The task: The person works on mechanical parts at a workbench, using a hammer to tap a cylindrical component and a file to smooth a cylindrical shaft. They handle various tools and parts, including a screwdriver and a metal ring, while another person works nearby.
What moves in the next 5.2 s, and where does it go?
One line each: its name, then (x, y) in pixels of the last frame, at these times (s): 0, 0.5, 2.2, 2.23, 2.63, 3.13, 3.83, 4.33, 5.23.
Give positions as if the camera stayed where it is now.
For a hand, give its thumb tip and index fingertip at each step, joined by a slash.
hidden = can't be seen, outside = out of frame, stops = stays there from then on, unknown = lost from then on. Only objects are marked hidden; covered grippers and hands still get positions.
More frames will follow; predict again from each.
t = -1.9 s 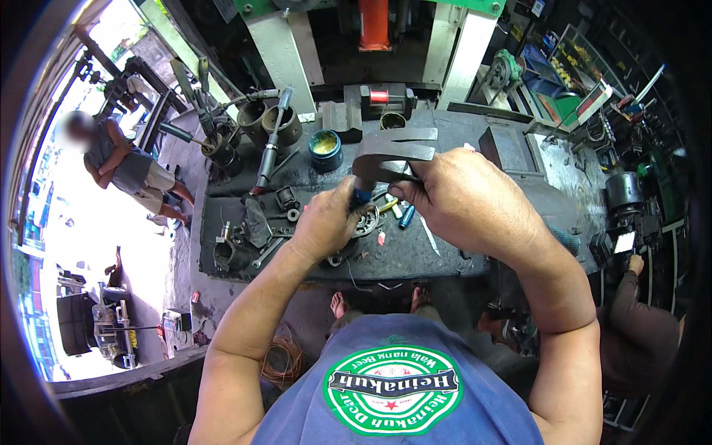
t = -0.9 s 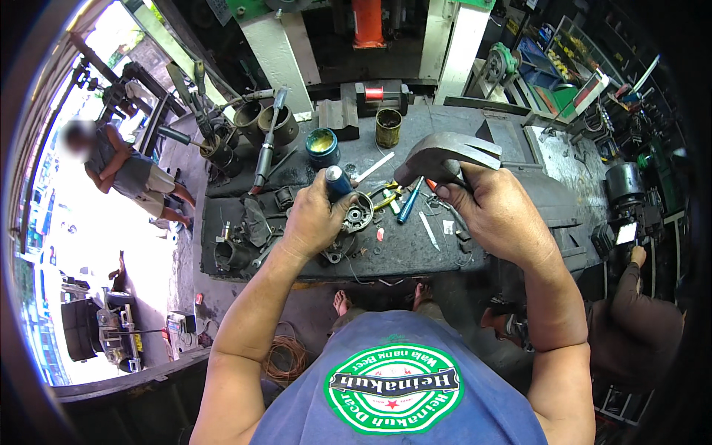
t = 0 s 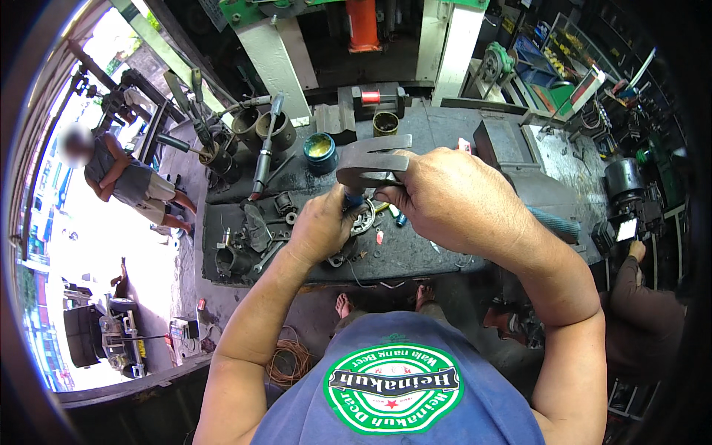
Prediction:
claw hammer with blue grip: (378, 167) (418, 167) (404, 278) stops
large blue-handled screwdriver: (352, 201) (351, 204) (448, 194) (449, 190) (435, 155) stops
slim blue-handled screwdriver: (400, 219) (400, 219) (400, 219) (400, 219) (400, 219) (400, 219) (400, 219) (416, 191) (168, 227)
starter motor housing: (356, 225) (356, 225) (356, 225) (356, 225) (356, 225) (356, 225) (356, 225) (356, 225) (299, 220)
red-handled screwdriver: (433, 188) (433, 188) (433, 188) (433, 188) (433, 188) (433, 188) (467, 135) (450, 167) (450, 167)
left hand: (357, 210)/(347, 186) (359, 206)/(350, 183) (316, 301)/(295, 279) (316, 302)/(296, 280) (305, 297)/(296, 276) (282, 289)/(278, 269) (280, 313)/(271, 298) (290, 317)/(279, 299) (348, 238)/(355, 225)
right hand: (393, 188)/(413, 183) (420, 204)/(418, 191) (444, 215)/(453, 197) (446, 209)/(455, 191) (428, 217)/(429, 199) (424, 231)/(428, 225) (457, 136)/(465, 139) (403, 215)/(400, 212) (356, 190)/(346, 201)

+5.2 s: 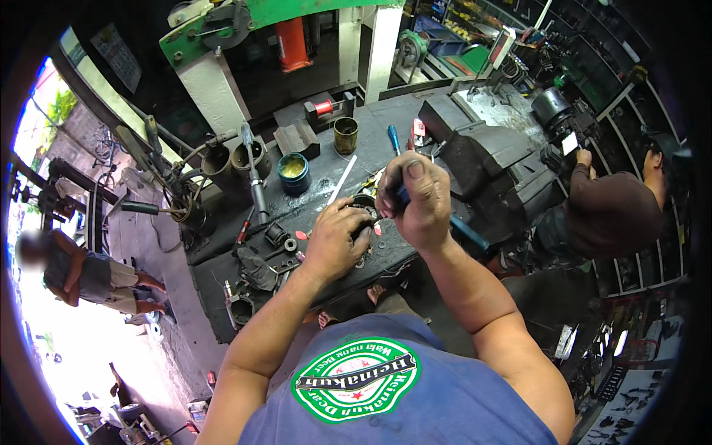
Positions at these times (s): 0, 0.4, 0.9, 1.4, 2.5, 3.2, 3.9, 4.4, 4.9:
slim blue-handled screwdriver: (398, 196) (368, 201) (395, 227) (411, 235) (376, 235) (395, 201) (388, 207) (372, 222) (395, 201)
starter motor housing: (356, 217) (362, 217) (364, 214) (364, 216) (369, 224) (361, 245) stops
left hand: (368, 233)/(371, 219) (385, 235)/(375, 219) (385, 230)/(370, 220) (379, 227)/(368, 217) (394, 215)/(381, 205) (373, 222)/(363, 215) (375, 219)/(367, 211) (386, 212)/(374, 200) (369, 222)/(362, 211)
right hand: (415, 166)/(390, 186) (396, 155)/(384, 165) (418, 235)/(411, 220) (464, 210)/(421, 231) (387, 214)/(392, 187) (393, 213)/(367, 177) (396, 200)/(379, 164) (383, 207)/(372, 178) (357, 214)/(339, 186)

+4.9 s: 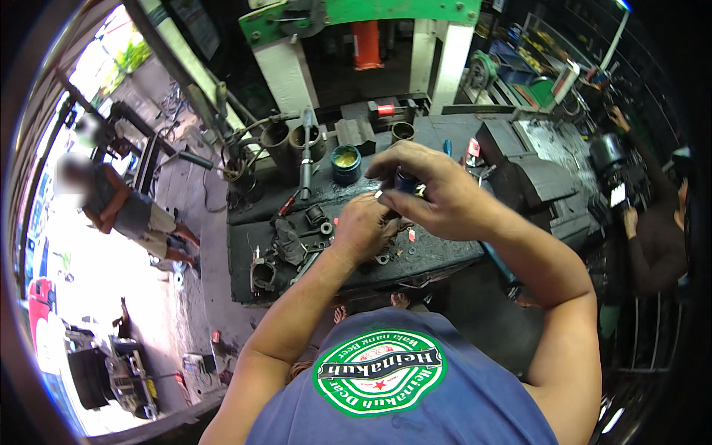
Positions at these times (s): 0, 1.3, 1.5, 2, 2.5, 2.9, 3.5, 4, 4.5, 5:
slim blue-handled screwdriver: (405, 186) (363, 220) (358, 217) hidden hidden hidden hidden hidden hidden hidden
starter motor housing: (384, 234) (332, 226) (339, 222) (395, 211) (397, 212) (394, 253) (394, 250) (393, 250) (389, 245) (385, 246)
left hand: (401, 221)/(396, 209) (278, 235)/(273, 223) (363, 243)/(363, 227) (374, 234)/(369, 212) (371, 239)/(368, 213) (355, 222)/(359, 215) (360, 222)/(356, 220) (361, 224)/(357, 218) (355, 225)/(355, 213) (351, 221)/(350, 216)
right hand: (380, 201)/(370, 173) (389, 175)/(380, 168) (372, 172)/(363, 168) (308, 198)/(326, 204) (294, 201)/(295, 187) (324, 214)/(340, 192) (344, 225)/(335, 203) (354, 222)/(342, 193) (335, 226)/(322, 195) (345, 217)/(341, 192)

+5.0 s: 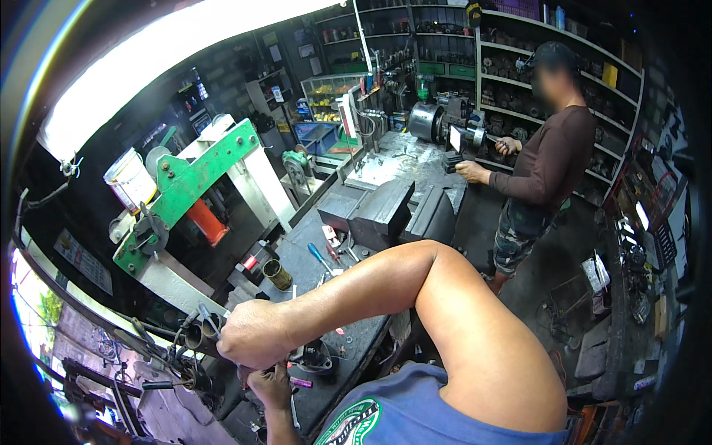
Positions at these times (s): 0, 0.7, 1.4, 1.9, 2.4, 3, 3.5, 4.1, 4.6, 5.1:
slim blue-handled screwdriver: hidden hidden hidden hidden (335, 335) (253, 333) (259, 324) (266, 315) (266, 318) (254, 327)
starter motor housing: (310, 356) (311, 356) (311, 349) (303, 350) (296, 351) (296, 351) (309, 349) (307, 340) stops
left hand: (281, 358)/(278, 356) (280, 359)/(277, 353) (284, 361)/(275, 351) (275, 360)/(269, 358) (254, 439)/(249, 438) (251, 392)/(243, 386) (296, 335)/(291, 328) (295, 326)/(289, 324) (297, 331)/(295, 323) (292, 326)/(283, 314)
right hand: (260, 360)/(246, 348) (259, 361)/(238, 349) (246, 375)/(218, 372) (279, 355)/(258, 352) (327, 296)/(315, 287) (236, 298)/(229, 299) (252, 297)/(245, 298) (248, 286)/(247, 289) (243, 288)/(251, 295) (239, 314)/(227, 313)

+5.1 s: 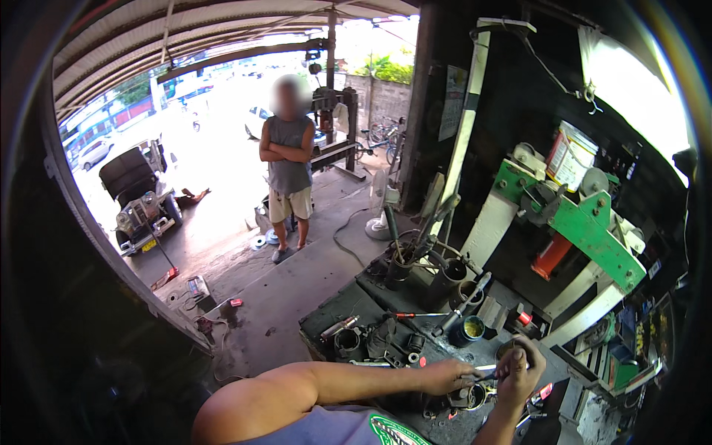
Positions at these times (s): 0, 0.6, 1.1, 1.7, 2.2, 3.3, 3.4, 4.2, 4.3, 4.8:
slim blue-handled screwdriver: (495, 373) hidden hidden hidden hidden (500, 337) (504, 335) (467, 401) (494, 405) (479, 418)
starter motor housing: (463, 395) (460, 389) (452, 389) (457, 392) (458, 394) (445, 396) (448, 396) stops
metal solenoid cover: hidden hidden hidden hidden hidden hidden hidden (469, 371) (459, 350) (313, 292)
left hand: (474, 383)/(485, 372) (470, 374)/(469, 369) (462, 362)/(467, 358) (468, 367)/(469, 362) (472, 369)/(470, 365) (466, 371)/(462, 364) (467, 371)/(464, 364) (468, 345)/(466, 346) (456, 325)/(457, 329) (317, 283)/(317, 288)
right hand: (512, 361)/(505, 337) (485, 366)/(505, 342) (490, 360)/(500, 345) (487, 361)/(499, 345) (482, 360)/(494, 338) (486, 342)/(506, 323) (489, 342)/(507, 324) (460, 400)/(494, 376) (481, 401)/(505, 384) (468, 426)/(490, 416)

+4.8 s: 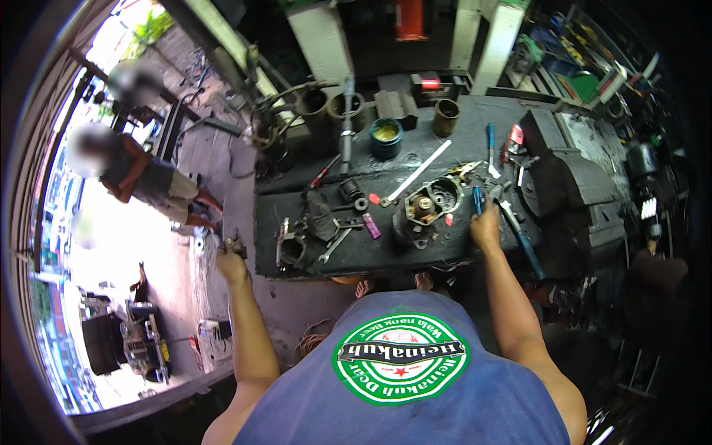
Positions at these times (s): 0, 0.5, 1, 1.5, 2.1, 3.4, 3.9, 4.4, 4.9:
metal solenoid cover: (235, 246) (262, 247) (262, 235) (262, 253) (313, 255) (218, 276) (213, 215) hidden hidden
plunger with copper contact ring: (424, 205) (424, 205) (429, 205) (491, 207) (484, 219) (207, 274) (206, 203) (232, 161) (205, 114)
cylindrical metal shaft: (283, 240) (283, 240) (283, 240) (283, 240) (283, 240) (210, 302) (182, 244) (180, 168) (166, 141)
left hand: (232, 235)/(237, 237) (264, 240)/(260, 240) (268, 232)/(259, 225) (269, 252)/(258, 245) (319, 269)/(305, 254) (191, 297)/(186, 293) (164, 232)/(163, 229) (158, 158)/(163, 156) (147, 134)/(151, 130)
right hand: (476, 217)/(485, 193) (478, 190)/(483, 171) (451, 194)/(452, 180) (502, 207)/(489, 203) (498, 215)/(478, 217) (209, 272)/(212, 272) (207, 208)/(212, 208) (231, 165)/(239, 163) (204, 120)/(210, 117)

